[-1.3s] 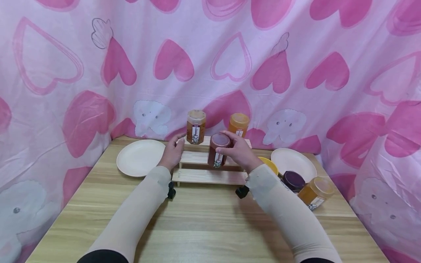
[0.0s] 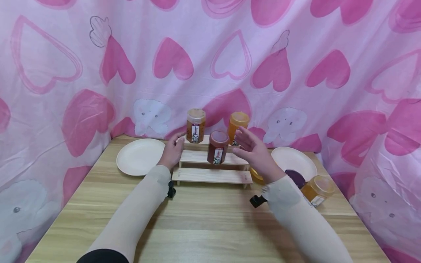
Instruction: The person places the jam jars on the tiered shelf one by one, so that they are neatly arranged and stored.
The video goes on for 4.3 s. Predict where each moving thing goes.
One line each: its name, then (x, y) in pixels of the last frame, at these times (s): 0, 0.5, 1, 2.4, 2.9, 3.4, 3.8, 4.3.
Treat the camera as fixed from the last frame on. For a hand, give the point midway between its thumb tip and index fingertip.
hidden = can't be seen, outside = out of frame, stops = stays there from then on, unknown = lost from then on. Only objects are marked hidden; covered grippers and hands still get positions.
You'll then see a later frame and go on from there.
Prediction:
dark purple jam jar: (294, 180) (294, 180) (294, 180) (288, 187) (288, 187) (288, 187) (284, 184) (266, 183)
right hand: (237, 138) (261, 147) (294, 153) (297, 173) (294, 178) (291, 178) (286, 176) (267, 174)

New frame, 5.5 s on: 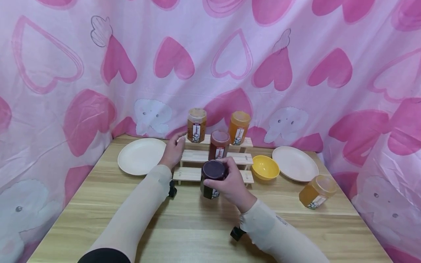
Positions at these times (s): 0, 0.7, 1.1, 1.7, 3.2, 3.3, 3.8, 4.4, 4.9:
dark purple jam jar: (212, 180) (199, 173) (198, 171) (198, 170) (194, 164) stops
right hand: (211, 172) (196, 166) (194, 164) (194, 162) (192, 156) (192, 156) (192, 156) (214, 165) (253, 170)

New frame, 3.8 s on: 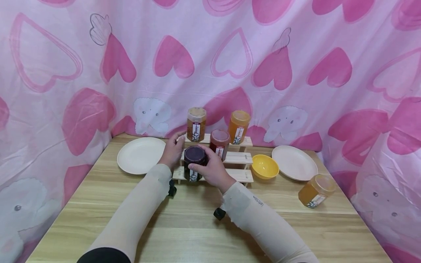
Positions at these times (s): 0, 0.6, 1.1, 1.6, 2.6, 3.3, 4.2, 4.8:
golden yellow jam jar: (316, 191) (316, 191) (316, 191) (316, 191) (316, 190) (316, 191) (290, 179) (252, 172)
right hand: (192, 155) (213, 164) (253, 170) (299, 166) (328, 184) (323, 184) (296, 172) (257, 165)

